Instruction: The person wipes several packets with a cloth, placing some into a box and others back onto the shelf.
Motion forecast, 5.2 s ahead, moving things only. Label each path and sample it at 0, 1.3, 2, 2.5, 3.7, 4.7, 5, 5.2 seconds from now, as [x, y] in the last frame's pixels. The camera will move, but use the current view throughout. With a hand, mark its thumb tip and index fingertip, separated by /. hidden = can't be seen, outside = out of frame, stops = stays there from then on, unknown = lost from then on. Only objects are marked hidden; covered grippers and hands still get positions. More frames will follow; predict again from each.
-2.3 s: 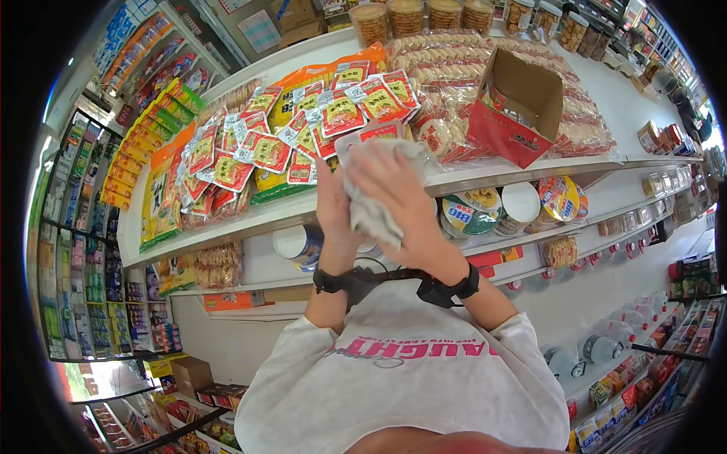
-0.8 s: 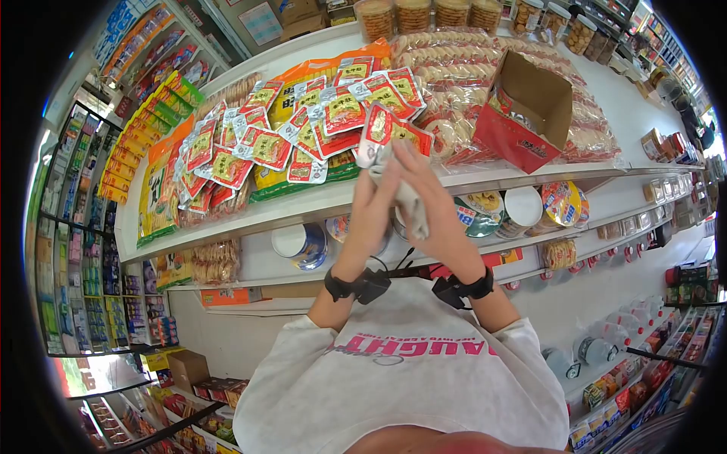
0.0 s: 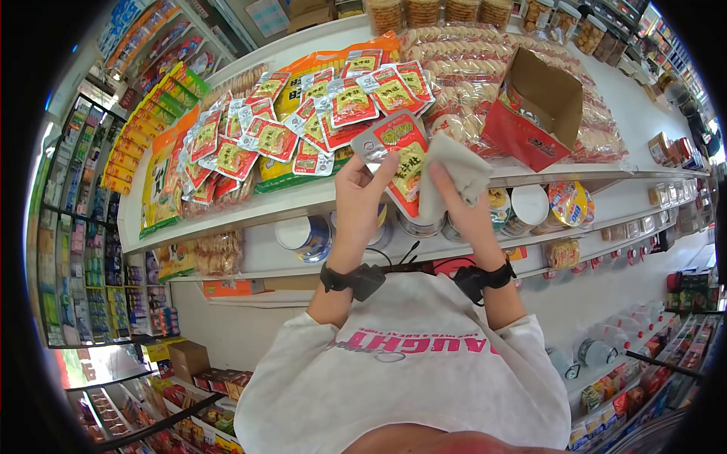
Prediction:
grey-white cloth: [454, 173] [458, 183] [438, 182] [445, 168] [270, 152] [404, 175] [416, 186] [419, 183]
red and silver snack packet: [398, 161] [421, 182] [385, 169] [393, 188] [235, 168] [264, 137] [238, 141] [222, 141]
red and silver snack packet: [273, 138] [273, 138] [273, 138] [273, 138] hidden hidden [262, 124] [267, 126]
left hand: [393, 159]/[393, 148] [420, 183]/[416, 163] [385, 169]/[387, 158] [386, 194]/[389, 193] [255, 176]/[231, 163] [294, 157]/[278, 136] [269, 156]/[250, 140] [253, 155]/[231, 140]
right hand: [434, 169]/[438, 153] [426, 189]/[435, 162] [408, 182]/[416, 171] [425, 159]/[428, 150] [257, 156]/[261, 138] [391, 170]/[394, 151] [405, 180]/[408, 160] [409, 178]/[412, 160]

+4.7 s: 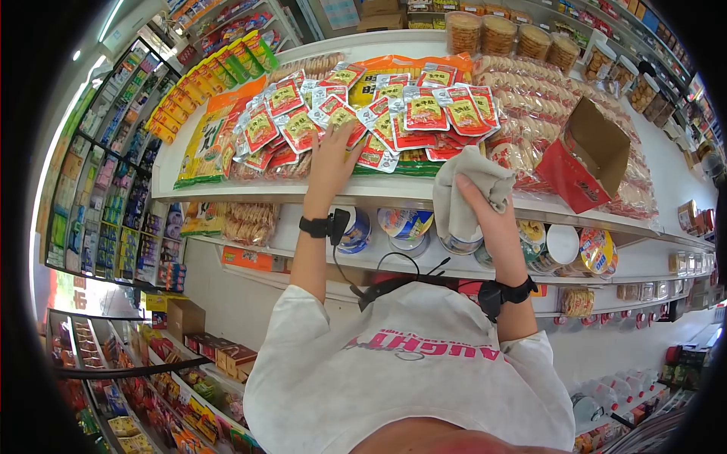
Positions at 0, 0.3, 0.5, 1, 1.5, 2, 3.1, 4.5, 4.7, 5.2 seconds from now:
grey-white cloth: [471, 187] [479, 199] [481, 197] [495, 201] [605, 184] [569, 221] [586, 177] [635, 216] [637, 229] [539, 208]
open red cardboard box: [584, 154] [584, 154] [584, 154] [584, 154] [584, 154] [589, 169] [576, 183] [596, 156] [581, 151] [581, 151]
red and silver snack packet: [340, 120] [309, 118] [291, 115] [294, 111] [307, 105] stops
red and silver snack packet: hidden hidden hidden hidden hidden [579, 157] hidden [634, 178] [621, 189] [496, 188]
left hand: [361, 148]/[350, 123] [336, 140]/[320, 120] [320, 136]/[301, 115] [329, 137]/[312, 114] [437, 160]/[444, 135] [532, 220]/[562, 188] [541, 230]/[549, 210] [543, 231]/[570, 198] [542, 221]/[564, 183] [482, 188]/[485, 186]
right hand: [463, 179]/[465, 164] [472, 191]/[475, 175] [476, 191]/[478, 176] [488, 193]/[490, 178] [593, 178]/[618, 162] [556, 223]/[584, 200] [585, 166]/[581, 157] [623, 193]/[635, 193] [625, 204]/[636, 203] [519, 202]/[537, 185]

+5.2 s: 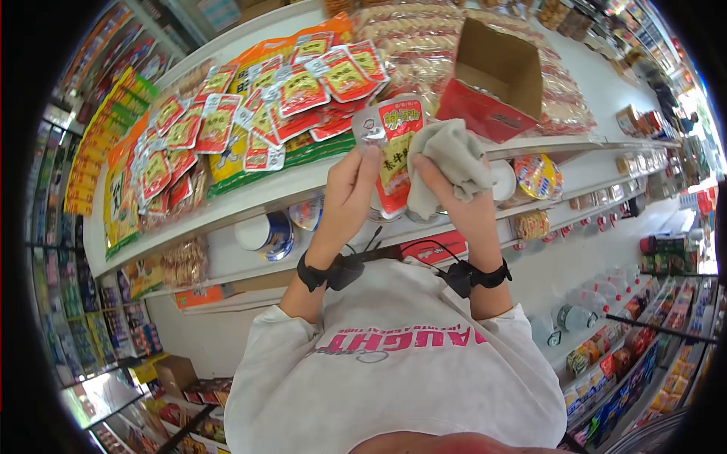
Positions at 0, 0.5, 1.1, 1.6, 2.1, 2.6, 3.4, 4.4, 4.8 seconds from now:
grey-white cloth: [450, 161] [368, 160] [384, 173] [361, 199] [331, 202] [329, 211] [402, 133] [378, 157] [389, 168]
red and silver snack packet: [390, 153] [348, 173] [335, 171] [319, 147] [300, 159] [303, 152] [343, 190] [309, 168] [311, 177]
left hand: [376, 158]/[381, 152] [344, 165]/[358, 169] [306, 157]/[325, 147] [305, 168]/[304, 123] [256, 177]/[298, 142] [255, 165]/[320, 121] [351, 173]/[354, 146] [290, 164]/[317, 157] [281, 160]/[315, 168]
right hand: [423, 161]/[441, 134] [350, 165]/[349, 124] [363, 186]/[368, 155] [352, 222]/[339, 146] [324, 218]/[315, 143] [327, 247]/[301, 178] [384, 124]/[381, 100] [356, 160]/[355, 137] [367, 166]/[369, 149]

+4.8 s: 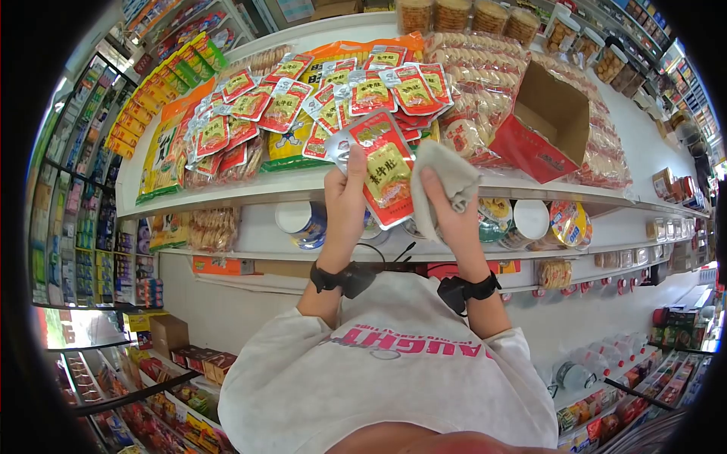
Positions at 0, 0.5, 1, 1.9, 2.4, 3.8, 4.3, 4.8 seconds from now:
grey-white cloth: [443, 182] [446, 188] [429, 165] [281, 123] [541, 162] [533, 197] [523, 175] [604, 253]
open red cardboard box: [542, 123] [542, 123] [542, 123] [542, 123] [542, 123] [544, 161] [542, 163] [543, 116]
red and silver snack packet: [381, 168] [390, 149] [392, 155] [224, 127] [221, 125] [232, 128] stops
red and silver snack packet: hidden hidden hidden hidden hidden [540, 155] [569, 165] [608, 182]
left hand: [350, 150]/[377, 166] [398, 170]/[390, 150] [377, 183]/[367, 158] [231, 128]/[214, 126] [241, 135]/[232, 133] [493, 211]/[503, 199] [490, 217]/[503, 206] [508, 214]/[514, 174]
right hand: [425, 175]/[428, 161] [415, 185]/[419, 174] [400, 164]/[410, 154] [264, 133]/[273, 120] [527, 150]/[536, 138] [520, 216]/[540, 187] [523, 195]/[538, 163] [591, 219]/[617, 215]

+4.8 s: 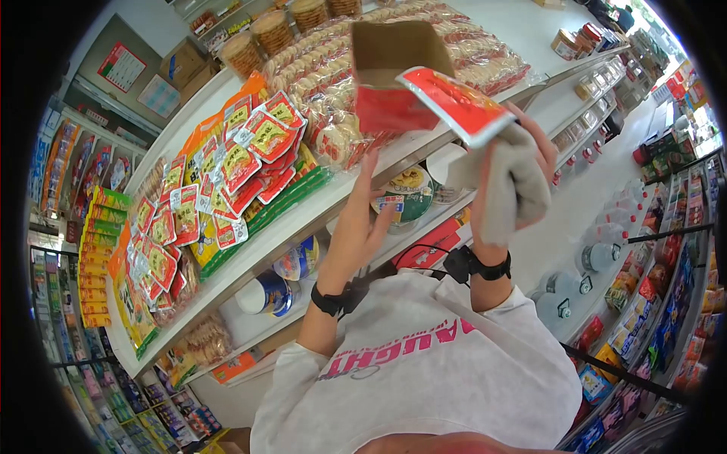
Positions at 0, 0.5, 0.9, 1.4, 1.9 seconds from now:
grey-white cloth: [505, 179] [354, 258] [323, 231] [327, 210] [336, 218]
red and silver snack packet: [457, 104] [295, 236] [266, 227] [281, 242] [301, 250]
left hand: [393, 199]/[376, 157] [287, 243]/[295, 218] [274, 240]/[262, 223] [280, 238]/[279, 227] [303, 239]/[298, 225]
right hand: [469, 153]/[495, 129] [339, 261]/[321, 240] [312, 238]/[304, 217] [307, 220]/[307, 200] [312, 237]/[317, 221]

